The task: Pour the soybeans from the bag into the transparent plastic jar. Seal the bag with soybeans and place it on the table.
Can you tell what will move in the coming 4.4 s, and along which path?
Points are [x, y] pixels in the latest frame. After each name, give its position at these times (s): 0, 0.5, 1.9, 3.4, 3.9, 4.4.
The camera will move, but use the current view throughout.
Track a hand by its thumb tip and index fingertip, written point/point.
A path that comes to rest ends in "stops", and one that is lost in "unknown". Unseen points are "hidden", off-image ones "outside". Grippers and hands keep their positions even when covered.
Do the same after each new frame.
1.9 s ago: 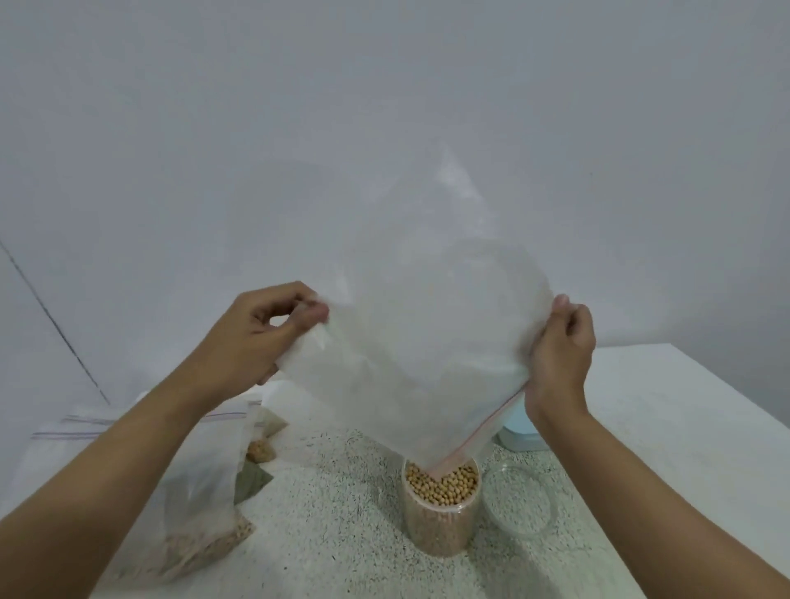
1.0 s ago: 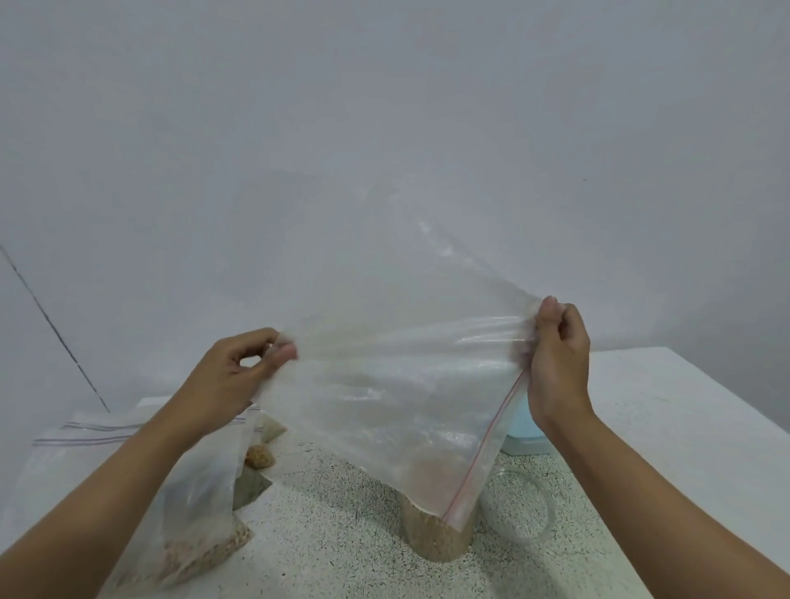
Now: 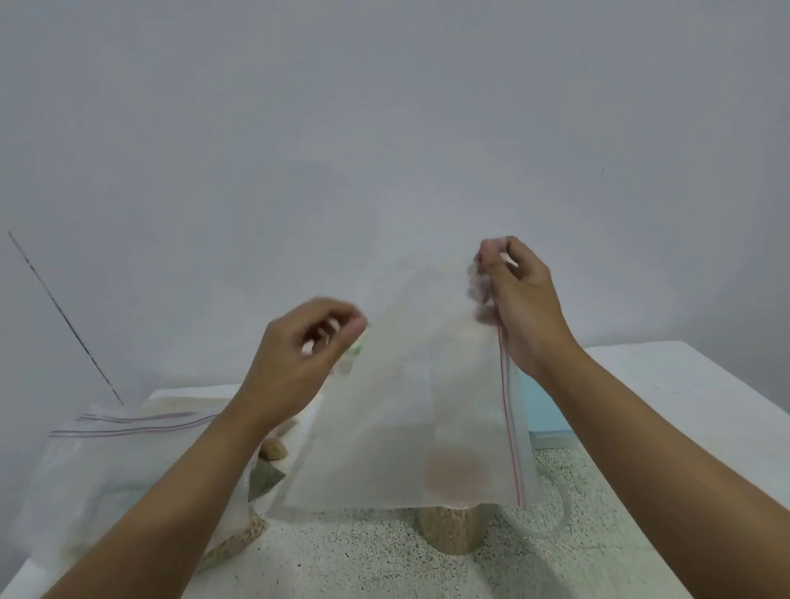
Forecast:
empty clear zip bag: [420, 395] [673, 415] [665, 342] outside [761, 508] [741, 498]
blue-lidded rectangular container: [543, 414] [543, 414] [543, 414] [543, 414] [538, 394] [580, 374]
left hand: [361, 326]/[364, 327] [528, 271]/[504, 312] [528, 246]/[533, 257] [604, 406]/[597, 394] [571, 439]/[562, 402] [620, 379]/[600, 369]
right hand: [484, 239]/[480, 264] [550, 277]/[543, 259] [615, 311]/[628, 308] [694, 396]/[696, 395] [682, 460]/[646, 442] [659, 449]/[628, 423]

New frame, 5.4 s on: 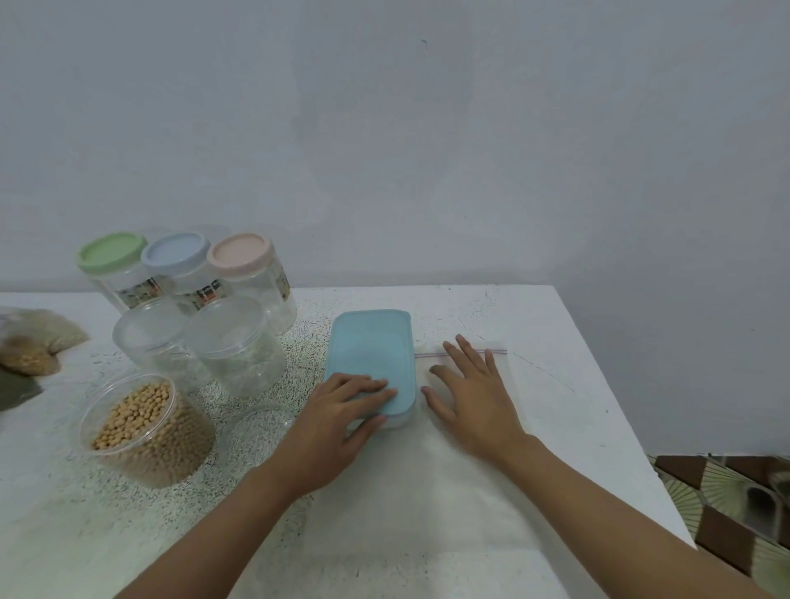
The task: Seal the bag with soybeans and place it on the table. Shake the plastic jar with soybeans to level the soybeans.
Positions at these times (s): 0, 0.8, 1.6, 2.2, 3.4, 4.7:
clear jar of soybeans: [151, 430] [151, 430] [151, 430] [153, 431] [179, 435] [177, 437]
clear round jar lid: [257, 438] [257, 438] [257, 438] [248, 434] [114, 398] [108, 414]
left hand: [383, 412]/[393, 388] [388, 443]/[395, 416] [191, 375]/[208, 369] [106, 401]/[139, 369] [154, 463]/[153, 385] [147, 459]/[160, 391]
right hand: [425, 386]/[432, 374] [428, 416]/[440, 377] [307, 370]/[310, 377] [211, 454]/[237, 400] [68, 421]/[92, 403] [56, 467]/[66, 383]

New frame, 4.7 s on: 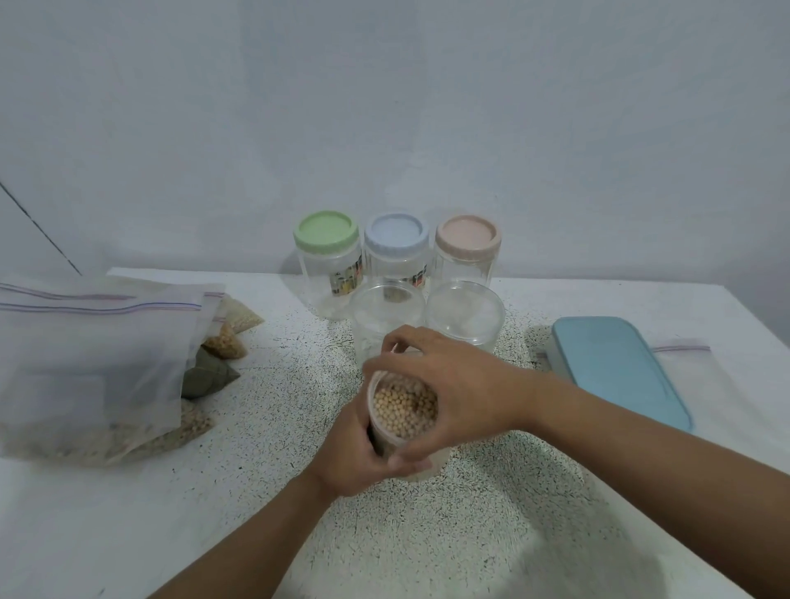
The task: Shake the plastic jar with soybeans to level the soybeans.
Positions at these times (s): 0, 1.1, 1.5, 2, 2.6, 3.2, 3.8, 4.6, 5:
clear jar of soybeans: [407, 426] [407, 425] [408, 426] [412, 423] [412, 426] [407, 423] [401, 432] [292, 344] [296, 342]
clear round jar lid: [406, 401] [408, 400] [406, 403] [407, 400] [408, 402] [407, 403] [403, 411] [290, 323] [296, 320]
empty clear plastic jar: [389, 320] [389, 320] [389, 320] [389, 320] [389, 320] [389, 320] [389, 320] [383, 326] [375, 371]
clear round jar lid: [388, 305] [388, 305] [388, 305] [388, 305] [388, 305] [388, 305] [388, 305] [383, 305] [375, 345]
left hand: [428, 449]/[404, 378] [423, 451]/[403, 385] [424, 456]/[404, 385] [429, 451]/[405, 376] [421, 454]/[402, 378] [423, 458]/[399, 375] [410, 470]/[394, 389] [319, 371]/[282, 316] [282, 320]/[285, 307]
right hand: [393, 456]/[359, 367] [371, 431]/[408, 356] [404, 459]/[367, 365] [387, 427]/[367, 367] [404, 453]/[369, 368] [382, 448]/[387, 354] [390, 420]/[393, 357] [358, 324]/[362, 296] [356, 352]/[357, 348]

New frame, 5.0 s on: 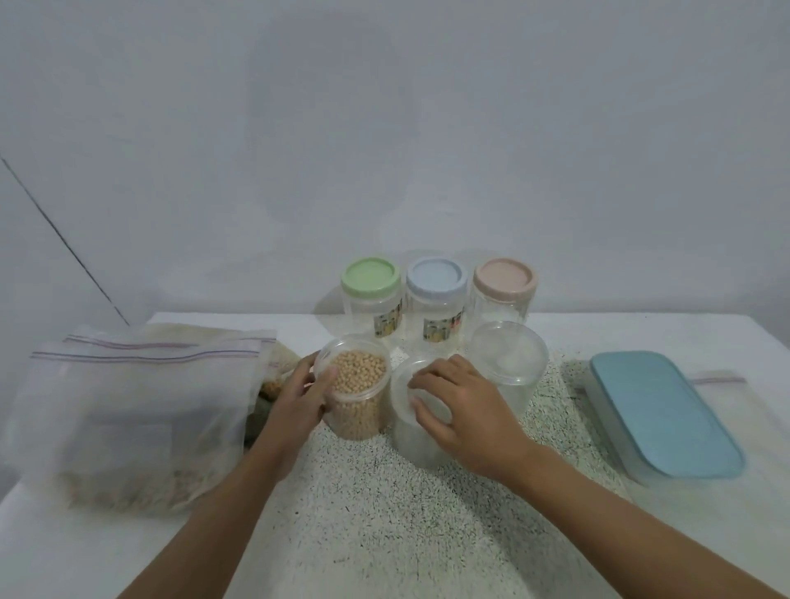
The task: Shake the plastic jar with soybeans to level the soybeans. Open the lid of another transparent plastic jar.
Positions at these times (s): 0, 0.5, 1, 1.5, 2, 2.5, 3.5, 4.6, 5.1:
clear jar of soybeans: [355, 389] [427, 366] [434, 360] stops
clear round jar lid: [353, 367] [427, 351] [434, 347] stops
empty clear plastic jar: [426, 414] [435, 453] [417, 466] [405, 460] [410, 471] [410, 468] [406, 456] [424, 463] [424, 463]
clear round jar lid: [426, 389] [436, 430] [420, 441] [406, 439] [411, 447] [410, 447] [407, 437] [510, 477] [497, 490]
left hand: [338, 366]/[339, 353] [422, 347]/[401, 352] [381, 495]/[403, 436] [425, 502]/[416, 435] [430, 511]/[430, 434] [430, 509]/[431, 436] [425, 510]/[418, 444] [361, 496]/[391, 436] [194, 403]/[207, 397]
right hand: [413, 398]/[411, 393] [424, 439]/[416, 423] [398, 458]/[382, 428] [365, 477]/[375, 404] [357, 463]/[382, 401] [354, 455]/[364, 408] [349, 484]/[369, 406] [490, 438]/[477, 426] [359, 359]/[351, 371]

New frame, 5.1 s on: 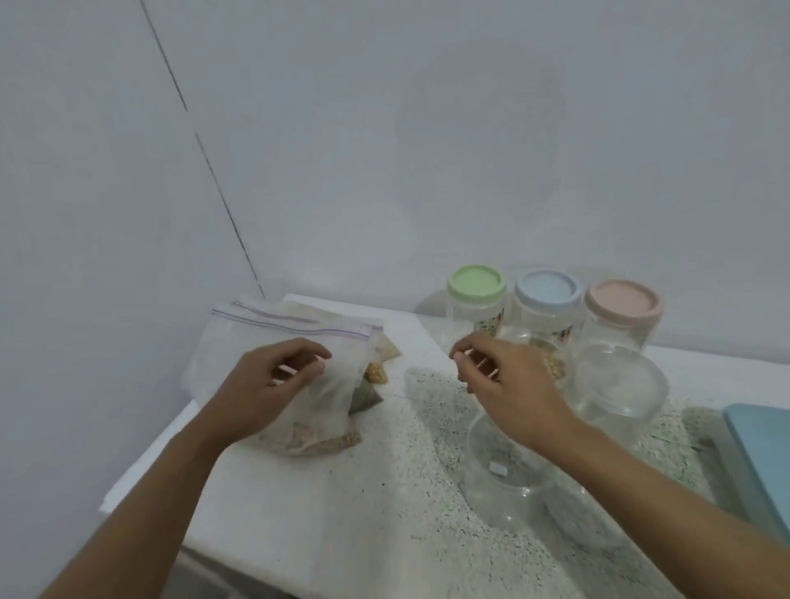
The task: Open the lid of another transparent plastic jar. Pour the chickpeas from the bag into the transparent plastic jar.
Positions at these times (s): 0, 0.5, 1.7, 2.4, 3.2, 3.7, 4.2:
zip bag of chickpeas: [286, 385] [278, 387] [237, 401] [402, 430] [416, 421] [408, 440] [412, 433]
left hand: [319, 365]/[329, 361] [294, 337]/[308, 327] [302, 328]/[286, 334] [429, 338]/[444, 349] [347, 315]/[343, 342] [391, 370]/[386, 394] [395, 336]/[411, 331]
right hand: [458, 352]/[449, 362] [332, 343]/[345, 318] [360, 299]/[352, 292] [436, 344]/[429, 344] [493, 357]/[490, 321] [380, 307]/[440, 327] [419, 287]/[423, 312]

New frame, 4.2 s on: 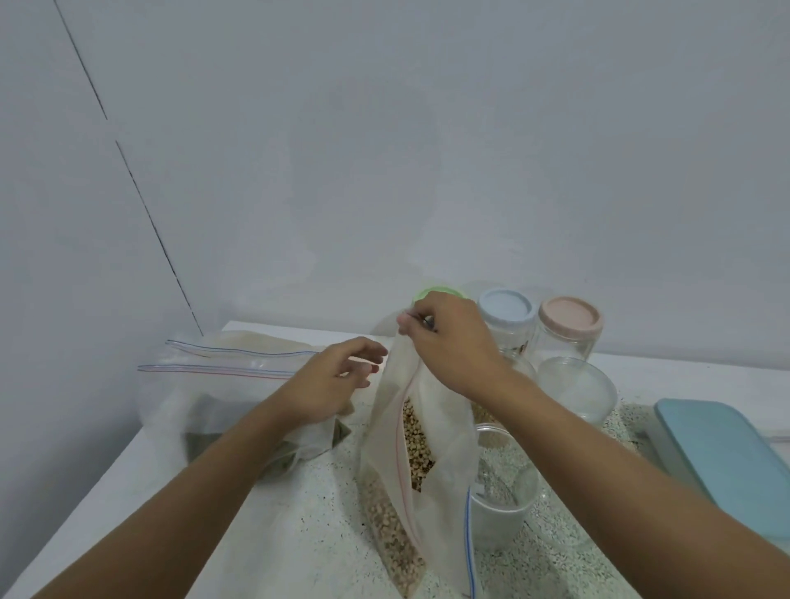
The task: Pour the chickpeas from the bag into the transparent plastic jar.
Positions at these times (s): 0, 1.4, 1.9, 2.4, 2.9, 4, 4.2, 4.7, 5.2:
zip bag of chickpeas: [417, 469] [421, 423] [421, 389] [420, 343] [435, 327] [444, 349] [447, 351] [453, 351] [458, 348]
left hand: [374, 363]/[390, 357] [349, 329]/[354, 330] [337, 288]/[339, 292] [326, 238]/[338, 235] [333, 206]/[341, 205] [341, 213]/[357, 213] [346, 217]/[365, 217] [356, 206]/[371, 206] [362, 193]/[382, 195]
right hand: [402, 312]/[407, 338] [423, 300]/[429, 305] [437, 258]/[442, 263] [469, 220]/[473, 225] [522, 214]/[522, 211] [554, 264]/[558, 263] [555, 271]/[561, 272] [565, 272]/[569, 272] [575, 268]/[580, 272]

